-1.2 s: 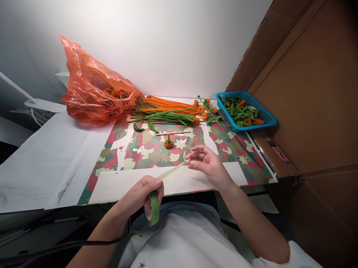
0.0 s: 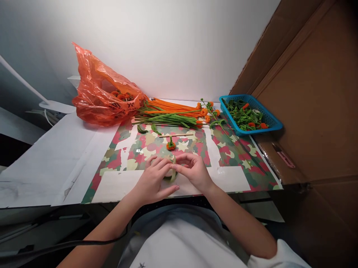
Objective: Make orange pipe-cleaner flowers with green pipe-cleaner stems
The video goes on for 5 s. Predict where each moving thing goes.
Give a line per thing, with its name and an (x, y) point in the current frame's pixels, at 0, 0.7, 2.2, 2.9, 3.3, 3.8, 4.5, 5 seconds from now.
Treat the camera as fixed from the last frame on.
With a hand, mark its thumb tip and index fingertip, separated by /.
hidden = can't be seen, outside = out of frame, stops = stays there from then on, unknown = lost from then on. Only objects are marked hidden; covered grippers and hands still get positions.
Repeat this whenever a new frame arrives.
green floral tape roll: (170, 173) (168, 166) (169, 168) (161, 176) (160, 173) (184, 156) (205, 140) (205, 140)
strip of green floral tape: hidden hidden hidden hidden (172, 172) (209, 158) (200, 153) hidden
left hand: (177, 180)/(175, 171) (166, 170)/(166, 175) (167, 173)/(169, 174) (168, 173)/(168, 172) (164, 164)/(159, 165) (207, 162)/(204, 162) (194, 170)/(193, 166) (167, 141)/(171, 144)
right hand: (170, 167)/(174, 162) (168, 173)/(171, 175) (177, 171)/(177, 172) (168, 180)/(181, 185) (174, 181)/(186, 189) (205, 166)/(209, 177) (207, 137)/(203, 136) (173, 150)/(179, 155)

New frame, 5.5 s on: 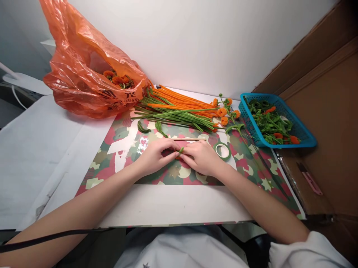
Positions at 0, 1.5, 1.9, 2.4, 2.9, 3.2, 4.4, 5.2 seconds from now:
orange pipe-cleaner flower with short green stem: (178, 152) (184, 161) (179, 161) (181, 161) (185, 158) (178, 159) (183, 160) (177, 168)
strip of green floral tape: hidden hidden hidden (193, 146) (190, 147) (191, 147) (191, 147) (181, 151)
left hand: (178, 152)/(180, 154) (182, 161)/(177, 166) (182, 160)/(179, 161) (182, 160)/(181, 160) (182, 160)/(182, 161) (180, 160)/(182, 158) (180, 162)/(179, 166) (180, 163)/(172, 166)
right hand: (180, 155)/(182, 159) (183, 154)/(188, 161) (185, 154)/(189, 162) (183, 151)/(187, 159) (182, 152)/(186, 158) (182, 151)/(184, 157) (182, 152)/(184, 156) (177, 157)/(176, 161)

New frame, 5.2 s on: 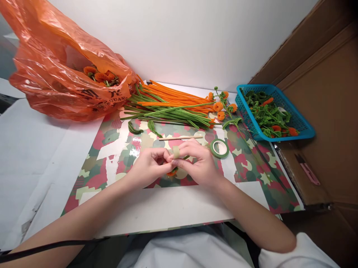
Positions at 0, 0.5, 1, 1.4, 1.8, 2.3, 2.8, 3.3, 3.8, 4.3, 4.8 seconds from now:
orange pipe-cleaner flower with short green stem: (173, 171) (169, 159) (179, 158) (179, 160) (174, 162) (172, 162) (170, 161) (173, 165) (173, 174) (175, 165) (177, 168)
strip of green floral tape: (176, 153) (188, 176) (180, 169) (180, 170) hidden hidden hidden (193, 187) (174, 158) (176, 162) (180, 159)
left hand: (176, 165)/(168, 168) (169, 156)/(164, 161) (173, 162)/(171, 167) (173, 163)/(170, 169) (173, 164)/(174, 162) (174, 163)/(176, 161) (173, 161)/(175, 159) (179, 166)/(176, 165) (180, 158)/(173, 158) (175, 160)/(176, 159) (179, 161)/(177, 159)
right hand: (171, 159)/(171, 164) (191, 182)/(187, 183) (173, 161)/(178, 166) (175, 165)/(178, 165) (177, 164)/(177, 163) (176, 164)/(177, 163) (177, 163)/(178, 165) (181, 158)/(181, 167) (180, 163)/(178, 163) (179, 164)/(180, 168) (180, 164)/(181, 167)

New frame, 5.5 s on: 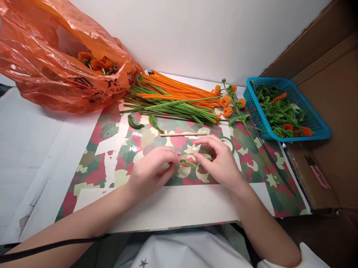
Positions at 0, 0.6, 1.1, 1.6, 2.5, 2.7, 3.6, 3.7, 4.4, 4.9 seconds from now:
orange pipe-cleaner flower with short green stem: (183, 162) (183, 162) (183, 161) (183, 163) (184, 161) (184, 161) (186, 162) (186, 162) (180, 164) (173, 166)
strip of green floral tape: (190, 154) (191, 151) (190, 153) (187, 153) (188, 154) (188, 154) hidden hidden (171, 158) (180, 155)
left hand: (175, 163)/(180, 165) (184, 173)/(190, 178) (182, 173)/(187, 179) (178, 169)/(184, 174) (180, 168)/(185, 170) (180, 167)/(185, 168) (182, 164)/(182, 167) (182, 164)/(182, 167) (182, 169)/(171, 174) (178, 162)/(172, 170)
right hand: (196, 152)/(194, 148) (183, 156)/(185, 162) (187, 159)/(188, 156) (183, 164)/(190, 152) (184, 163)/(192, 154) (185, 162)/(192, 153) (186, 158)/(194, 149) (187, 158)/(194, 150) (184, 174)/(184, 172) (180, 161)/(181, 158)

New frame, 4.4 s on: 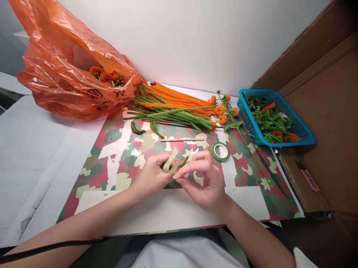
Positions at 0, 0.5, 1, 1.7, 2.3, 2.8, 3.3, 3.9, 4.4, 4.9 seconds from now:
orange pipe-cleaner flower with short green stem: (179, 167) (173, 168) (170, 166) (177, 163) (174, 156) (177, 159) (174, 166) (175, 173) (177, 167) (177, 165)
strip of green floral tape: (171, 161) (179, 158) (174, 155) (172, 168) (184, 171) (180, 171) hidden hidden hidden hidden
left hand: (181, 172)/(171, 176) (177, 165)/(172, 172) (172, 164)/(170, 172) (176, 166)/(164, 162) (168, 160)/(161, 173) (173, 165)/(167, 178) (178, 173)/(174, 161) (177, 161)/(176, 165) (180, 176)/(177, 156) (178, 159)/(181, 160)
right hand: (183, 175)/(183, 173) (179, 164)/(180, 161) (178, 160)/(174, 164) (183, 175)/(177, 180) (200, 183)/(200, 194) (175, 162)/(177, 164) (180, 163)/(183, 167) (181, 168)/(184, 171) (182, 163)/(184, 170) (182, 164)/(182, 167)

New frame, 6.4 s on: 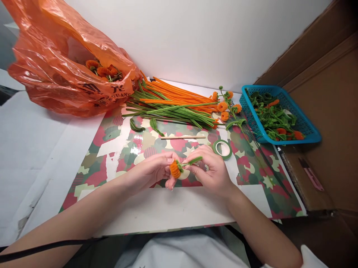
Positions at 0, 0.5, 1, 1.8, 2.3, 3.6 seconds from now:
orange pipe-cleaner flower with short green stem: (178, 168) (174, 173) (177, 179) (176, 178) (180, 172) (186, 151)
left hand: (176, 161)/(177, 169) (178, 175)/(177, 176) (180, 175)/(175, 180) (184, 174)/(172, 180) (186, 168)/(181, 176) (195, 148)/(183, 152)
right hand: (186, 164)/(184, 167) (180, 168)/(185, 174) (183, 168)/(183, 173) (181, 168)/(183, 172) (185, 162)/(183, 164) (196, 141)/(192, 145)

